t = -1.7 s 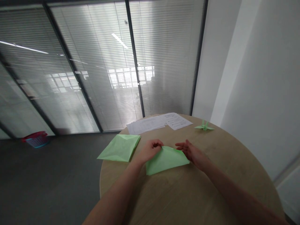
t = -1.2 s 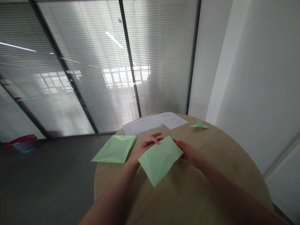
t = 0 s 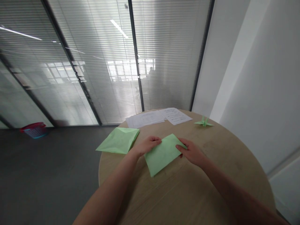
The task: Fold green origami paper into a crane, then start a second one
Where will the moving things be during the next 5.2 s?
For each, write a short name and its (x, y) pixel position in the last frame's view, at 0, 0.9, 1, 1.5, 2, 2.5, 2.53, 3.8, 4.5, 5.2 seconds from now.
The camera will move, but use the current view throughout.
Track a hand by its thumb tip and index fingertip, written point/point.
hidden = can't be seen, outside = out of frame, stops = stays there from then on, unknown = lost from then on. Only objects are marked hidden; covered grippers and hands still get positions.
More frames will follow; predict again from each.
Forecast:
folded green origami paper sheet: (164, 154) (172, 141) (172, 140) (173, 136) (168, 129) (171, 137) (173, 139) (172, 167) (174, 167) (181, 164)
left hand: (163, 142)/(163, 146) (159, 136)/(159, 137) (159, 136)/(159, 136) (157, 132)/(159, 130) (160, 132)/(161, 139) (169, 142)/(174, 139) (167, 141)/(172, 138) (167, 159)/(172, 155) (171, 169)/(174, 155) (171, 170)/(177, 159)
right hand: (176, 146)/(171, 142) (184, 136)/(182, 134) (184, 136)/(183, 131) (185, 135)/(185, 132) (184, 135)/(183, 131) (181, 136)/(178, 137) (181, 137)/(178, 139) (185, 169)/(179, 170) (182, 169)/(178, 170) (190, 156)/(184, 145)

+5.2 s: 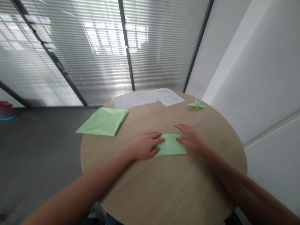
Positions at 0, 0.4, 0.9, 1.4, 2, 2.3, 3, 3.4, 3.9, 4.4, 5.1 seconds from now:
folded green origami paper sheet: (170, 145) (167, 145) (171, 123) (164, 136) (167, 139) (167, 140) (167, 141) (166, 143) (165, 140) (167, 141) (165, 143)
left hand: (159, 150)/(166, 141) (157, 141)/(156, 127) (154, 117)/(158, 123) (159, 121)/(159, 127) (159, 119)/(160, 124) (160, 118)/(160, 123) (159, 117)/(160, 122) (159, 119)/(161, 124) (157, 117)/(158, 123) stops
right hand: (178, 138)/(174, 127) (175, 142)/(172, 131) (181, 127)/(181, 118) (171, 116)/(167, 116) (173, 123)/(171, 123) (173, 124)/(171, 124) (172, 124)/(170, 123) (169, 126)/(166, 124) (171, 124)/(168, 125) (174, 121)/(174, 121) (174, 121)/(174, 124)

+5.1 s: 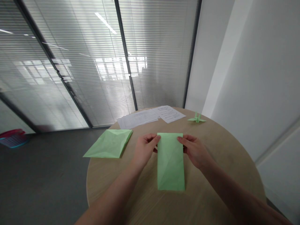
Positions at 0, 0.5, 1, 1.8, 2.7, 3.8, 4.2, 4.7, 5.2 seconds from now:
folded green origami paper sheet: (171, 161) (174, 163) (172, 163) (174, 164) (173, 183) (159, 130) (171, 134) (162, 145) (160, 151)
left hand: (162, 137)/(162, 141) (162, 138)/(163, 143) (162, 138)/(163, 142) (161, 136)/(162, 139) (164, 146)/(164, 152) (140, 126)/(141, 128) (150, 131)/(149, 129) (158, 142)/(154, 148) (158, 142)/(155, 148)
right hand: (177, 138)/(177, 141) (180, 135)/(180, 138) (181, 135)/(181, 138) (176, 139)/(175, 142) (167, 155)/(170, 159) (169, 149)/(166, 146) (177, 138)/(176, 140) (169, 149)/(170, 153) (168, 152)/(170, 156)

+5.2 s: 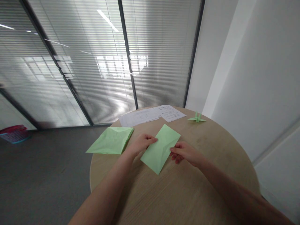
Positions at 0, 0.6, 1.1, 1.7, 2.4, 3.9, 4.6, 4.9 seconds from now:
folded green origami paper sheet: (161, 149) (162, 148) (163, 148) (167, 139) (164, 148) (158, 160) stops
left hand: (158, 140)/(155, 145) (159, 140)/(155, 144) (161, 142)/(156, 147) (155, 134)/(154, 136) (158, 142)/(157, 146) (161, 146)/(157, 153) (163, 147)/(161, 152) (164, 147)/(160, 153)
right hand: (168, 149)/(170, 153) (168, 148)/(170, 152) (169, 145)/(169, 149) (174, 138)/(172, 141) (177, 137)/(176, 133) (172, 154)/(168, 149) (167, 155)/(171, 160) (170, 163)/(165, 152)

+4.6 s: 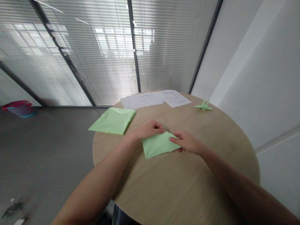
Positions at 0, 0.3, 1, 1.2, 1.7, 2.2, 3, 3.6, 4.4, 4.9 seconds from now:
folded green origami paper sheet: (159, 144) (159, 144) (163, 153) (164, 153) (160, 158) (158, 158) (157, 158) (159, 159) (160, 159) (162, 157)
left hand: (165, 131)/(162, 135) (166, 131)/(161, 136) (158, 143)/(159, 145) (157, 149)/(162, 145) (157, 150)/(160, 142) (157, 150)/(161, 143) (157, 149)/(160, 143) (159, 151)/(164, 147) stops
right hand: (169, 139)/(172, 144) (170, 146)/(166, 136) (174, 138)/(172, 138) (171, 138)/(174, 139) (171, 152)/(167, 156) (173, 157)/(167, 161) (173, 159)/(168, 161) (172, 158)/(167, 161) (172, 152)/(165, 147) (189, 159)/(183, 158)

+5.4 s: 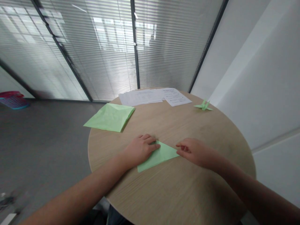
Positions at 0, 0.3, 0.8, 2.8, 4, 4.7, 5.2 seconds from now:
folded green origami paper sheet: (159, 156) (159, 155) (158, 154) (172, 126) (162, 140) (160, 139) (161, 137)
left hand: (155, 150)/(160, 147) (152, 147)/(158, 143) (152, 146)/(158, 140) unknown
right hand: (179, 152)/(178, 152) (176, 160)/(167, 147) (172, 153)/(165, 142) (186, 127)/(188, 120) (178, 141)/(165, 136) (178, 142)/(168, 123) unknown

